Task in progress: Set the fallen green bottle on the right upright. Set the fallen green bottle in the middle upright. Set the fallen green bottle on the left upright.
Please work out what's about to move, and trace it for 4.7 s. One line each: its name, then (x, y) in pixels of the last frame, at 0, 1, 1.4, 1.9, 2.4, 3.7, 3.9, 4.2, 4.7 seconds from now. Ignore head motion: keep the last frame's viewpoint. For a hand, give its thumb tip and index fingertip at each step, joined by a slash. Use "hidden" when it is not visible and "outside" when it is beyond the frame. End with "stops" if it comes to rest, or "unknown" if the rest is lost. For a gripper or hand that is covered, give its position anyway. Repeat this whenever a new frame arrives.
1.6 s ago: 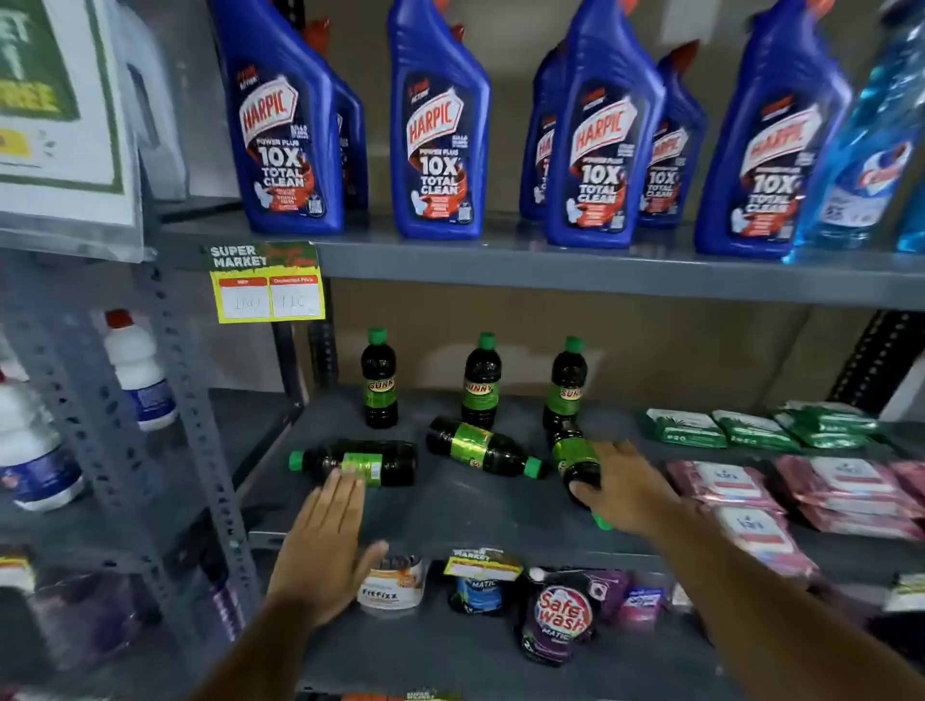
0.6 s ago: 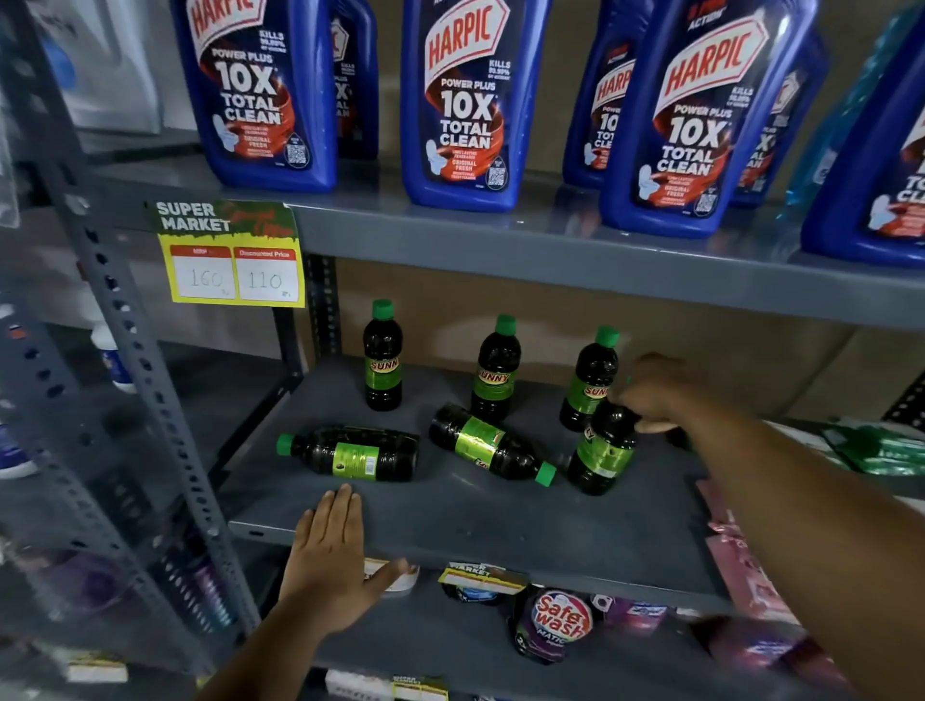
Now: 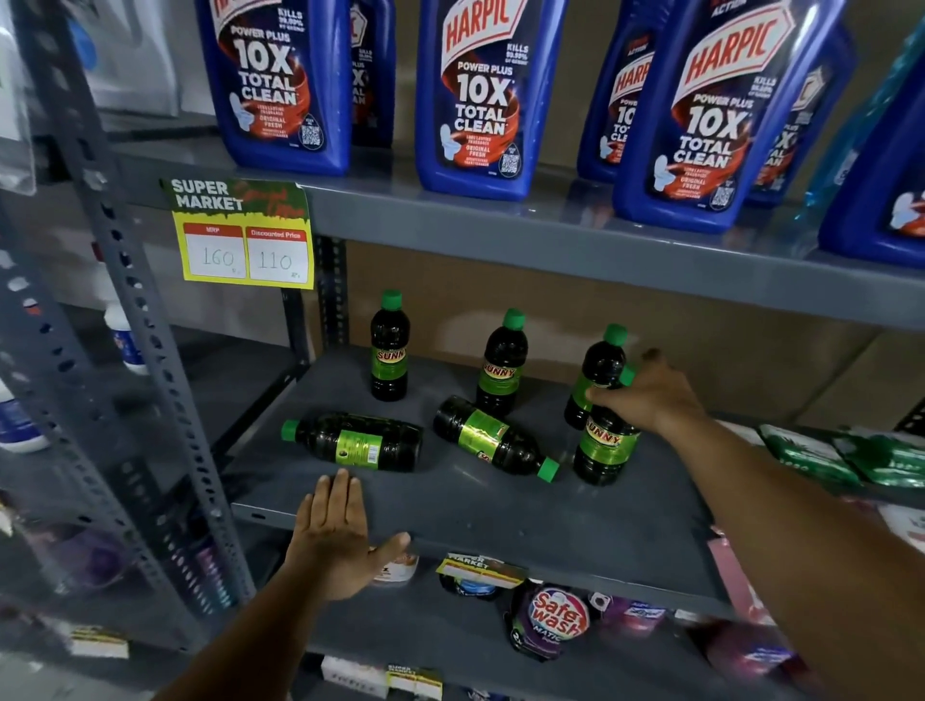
dark bottle with green cap and label: (491, 438) (491, 438) (489, 438) (491, 422) (504, 429) (504, 421) stops
dark bottle with green cap and label: (356, 442) (356, 442) (356, 442) (356, 442) (356, 442) (356, 442) (354, 440) (357, 436) (386, 409)
left hand: (404, 533)/(350, 473) (352, 497)/(342, 493) (349, 500)/(343, 492) (349, 498)/(344, 495) (347, 499)/(343, 497) (349, 502)/(345, 492) stops
right hand: (587, 396)/(637, 371) (599, 410)/(636, 398) (522, 469)/(527, 428) (529, 419)/(538, 397) (506, 380)/(520, 355) (412, 475)/(446, 424) (401, 474)/(390, 407) (385, 464)/(396, 406) (363, 450)/(417, 424)

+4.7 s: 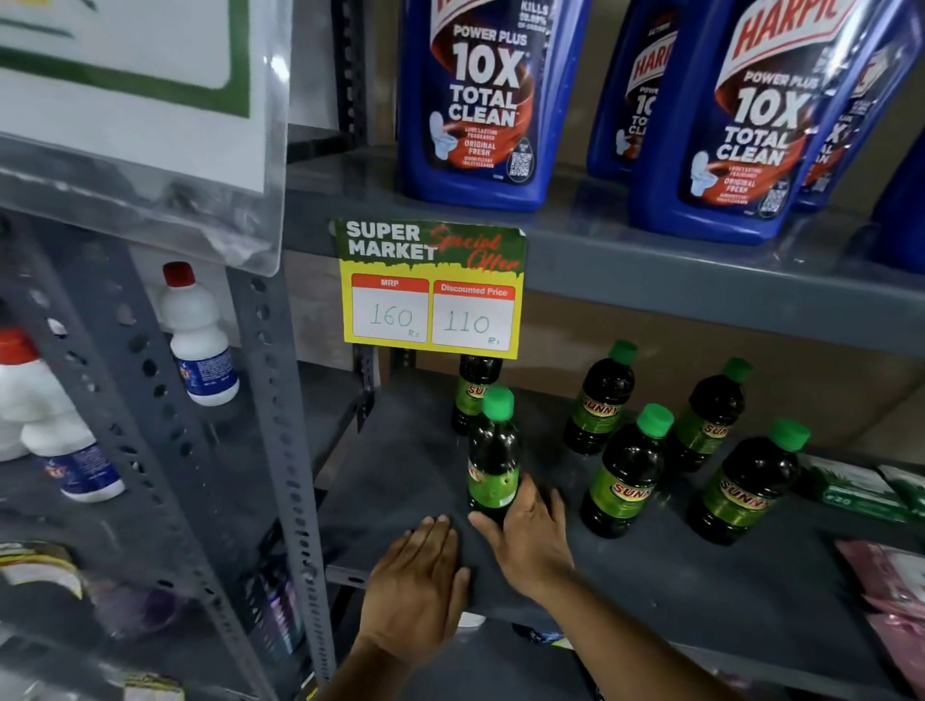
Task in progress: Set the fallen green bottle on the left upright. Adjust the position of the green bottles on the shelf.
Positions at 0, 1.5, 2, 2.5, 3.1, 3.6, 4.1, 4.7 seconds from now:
dark bottle with green cap and label: (744, 486) (744, 486) (744, 486) (755, 481) (774, 533) (788, 567) stops
dark bottle with green cap and label: (626, 474) (626, 474) (626, 474) (626, 474) (626, 474) (626, 474) (626, 474) (630, 508)
left hand: (460, 565)/(450, 544) (439, 559)/(428, 522) (439, 556)/(423, 524) (436, 556)/(417, 525) stops
right hand: (479, 511)/(516, 468) (476, 501)/(501, 473) (581, 603)/(603, 565) (696, 513)/(758, 490) (714, 573)/(762, 553) (720, 605)/(773, 572) (581, 560)/(654, 504) (582, 554)/(630, 528)

